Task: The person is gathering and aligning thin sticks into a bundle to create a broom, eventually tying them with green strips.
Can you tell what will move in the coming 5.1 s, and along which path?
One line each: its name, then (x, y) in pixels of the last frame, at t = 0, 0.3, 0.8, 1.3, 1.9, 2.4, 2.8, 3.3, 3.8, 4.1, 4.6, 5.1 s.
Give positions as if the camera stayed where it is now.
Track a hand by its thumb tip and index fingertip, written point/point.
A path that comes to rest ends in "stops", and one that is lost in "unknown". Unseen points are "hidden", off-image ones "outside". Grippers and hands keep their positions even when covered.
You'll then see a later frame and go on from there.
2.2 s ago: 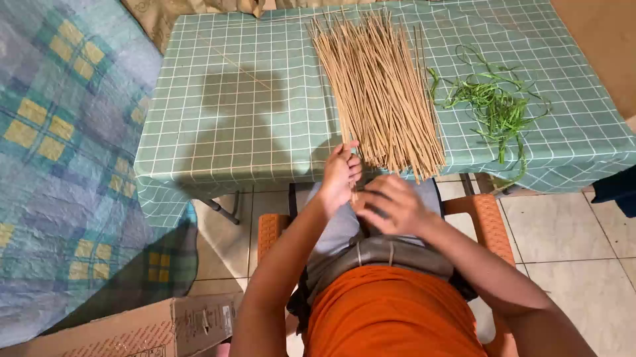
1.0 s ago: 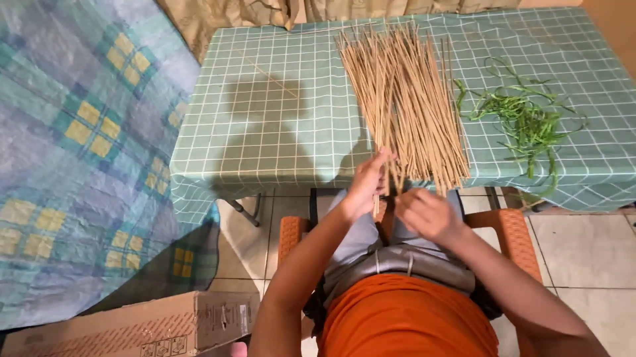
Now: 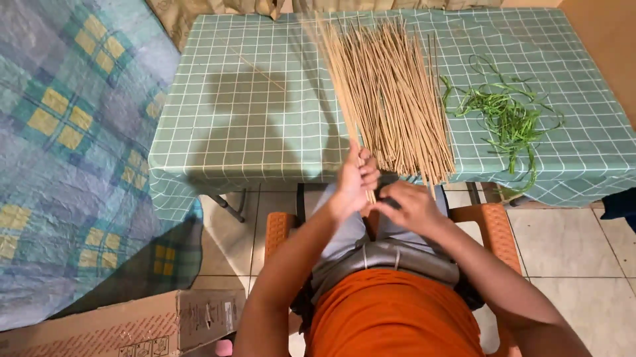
bundle of thin tan sticks: (348, 109) (336, 102) (334, 101) (330, 97) (346, 105) (342, 101) (335, 101) (348, 106) (346, 105) (335, 100) (328, 108) (356, 110)
left hand: (352, 139)/(366, 157) (344, 139)/(357, 155) (341, 138)/(354, 154) (338, 138)/(353, 154) (355, 142)/(367, 155) (344, 136)/(358, 157) (340, 135)/(356, 155) (362, 142)/(370, 155) (350, 138)/(363, 153) stops
right hand: (375, 205)/(382, 197) (393, 183)/(395, 171) (406, 169)/(401, 165) (425, 161)/(425, 167) (375, 217)/(364, 209) (411, 194)/(420, 169) (428, 166)/(433, 166) (378, 202)/(379, 205) (391, 185)/(393, 168) (378, 161)/(374, 148) (395, 176)/(398, 173) (373, 195)/(380, 189)

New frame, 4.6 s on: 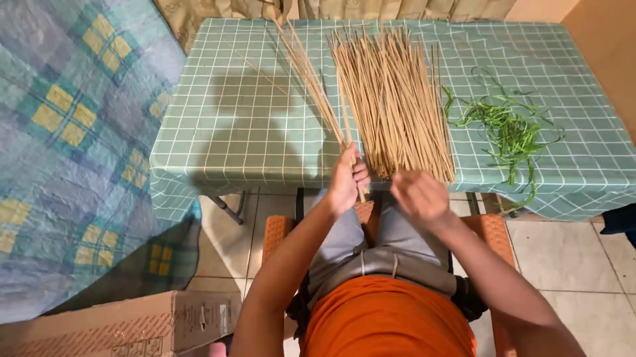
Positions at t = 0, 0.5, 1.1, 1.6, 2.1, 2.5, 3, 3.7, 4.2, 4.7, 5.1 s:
bundle of thin tan sticks: (330, 114) (358, 117) (344, 110) (347, 110) (343, 110) (352, 112) (345, 110) (348, 116) (347, 118) (346, 112) (340, 110)
left hand: (354, 143)/(357, 157) (350, 144)/(370, 166) (347, 141)/(360, 161) (349, 145)/(367, 159) (352, 146)/(364, 169) (346, 145)/(363, 167) (339, 144)/(357, 164) (354, 140)/(373, 157) (358, 147)/(366, 161) (339, 140)/(358, 163) (334, 138)/(353, 162)
right hand: (395, 183)/(398, 181) (373, 202)/(380, 196) (419, 179)/(424, 175) (420, 185)/(418, 188) (364, 219)/(366, 220) (387, 191)/(390, 185) (389, 155)/(395, 129) (389, 192)/(386, 187) (358, 226)/(360, 216) (410, 186)/(419, 174) (434, 185)/(435, 185)

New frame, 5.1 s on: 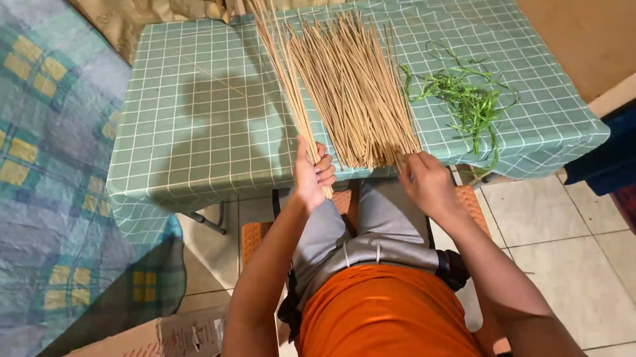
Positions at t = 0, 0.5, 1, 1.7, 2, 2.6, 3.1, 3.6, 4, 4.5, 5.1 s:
bundle of thin tan sticks: (297, 105) (310, 110) (316, 110) (281, 98) (285, 95) (311, 98) (316, 105) (307, 103) (296, 104) stops
left hand: (296, 135)/(320, 156) (329, 143)/(335, 157) (309, 144)/(340, 162) (289, 137)/(316, 153) (294, 137)/(319, 154) (325, 137)/(337, 156) (328, 141)/(341, 155) (309, 140)/(336, 157) (298, 135)/(321, 154) stops
right hand: (403, 166)/(404, 166) (355, 206)/(354, 209) (357, 204)/(359, 183) (356, 145)/(353, 146) (370, 146)/(369, 143) (343, 210)/(345, 210) (350, 206)/(343, 204) (345, 198)/(356, 184) (372, 173)/(368, 151) (373, 164)/(368, 160) (374, 165)/(372, 164)

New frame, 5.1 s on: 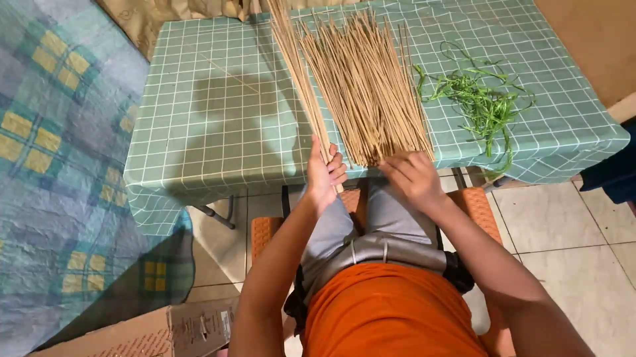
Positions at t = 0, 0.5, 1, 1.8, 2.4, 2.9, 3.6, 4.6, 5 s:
bundle of thin tan sticks: (309, 101) (324, 103) (334, 105) (325, 104) (334, 107) (318, 111) (308, 105) (326, 103) (308, 103)
left hand: (312, 135)/(331, 155) (322, 139)/(347, 156) (343, 138)/(352, 161) (317, 134)/(344, 154) (351, 140)/(358, 153) (340, 141)/(347, 157) (330, 139)/(337, 156) (324, 140)/(348, 159) (308, 137)/(332, 155)
right hand: (384, 167)/(382, 166) (377, 197)/(378, 201) (352, 224)/(352, 222) (383, 166)/(377, 163) (356, 227)/(358, 225) (357, 199)/(355, 194) (393, 175)/(392, 176) (367, 195)/(372, 181) (404, 163)/(401, 162)

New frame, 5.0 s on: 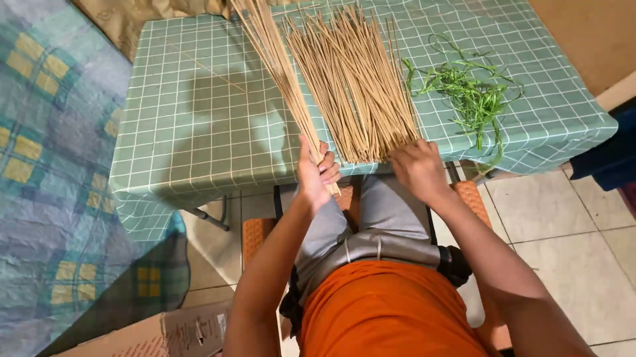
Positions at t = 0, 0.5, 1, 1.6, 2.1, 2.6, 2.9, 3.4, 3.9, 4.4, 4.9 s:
bundle of thin tan sticks: (295, 101) (299, 103) (309, 106) (312, 100) (296, 98) (317, 104) (314, 106) (314, 104) (307, 104) (305, 105) (323, 107)
left hand: (297, 136)/(322, 153) (320, 135)/(335, 146) (327, 136)/(336, 155) (307, 133)/(332, 154) (310, 131)/(328, 151) (339, 137)/(340, 155) (335, 137)/(340, 156) (321, 133)/(336, 156) (321, 133)/(338, 147) (331, 140)/(334, 154) (328, 136)/(342, 157)
right hand: (395, 159)/(392, 158) (382, 184)/(383, 181) (342, 214)/(345, 216) (423, 118)/(426, 114) (435, 114)/(435, 117) (342, 214)/(348, 217) (353, 203)/(354, 199) (377, 158)/(372, 155) (370, 195)/(368, 195) (339, 219)/(337, 213) (357, 193)/(363, 174)

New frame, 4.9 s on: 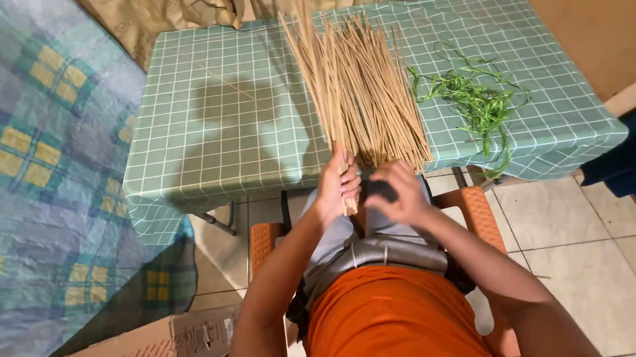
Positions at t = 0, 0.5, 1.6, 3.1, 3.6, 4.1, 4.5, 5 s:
bundle of thin tan sticks: (331, 114) (317, 110) (327, 112) (330, 114) (308, 110) stops
left hand: (335, 142)/(349, 162) (323, 141)/(338, 160) (335, 141)/(351, 164) (352, 147)/(353, 165) (328, 140)/(332, 164) (327, 139)/(331, 161) (330, 139)/(331, 161) (333, 142)/(333, 161)
right hand: (364, 198)/(370, 179) (430, 138)/(431, 139) (366, 188)/(375, 184) (353, 211)/(356, 208) unknown

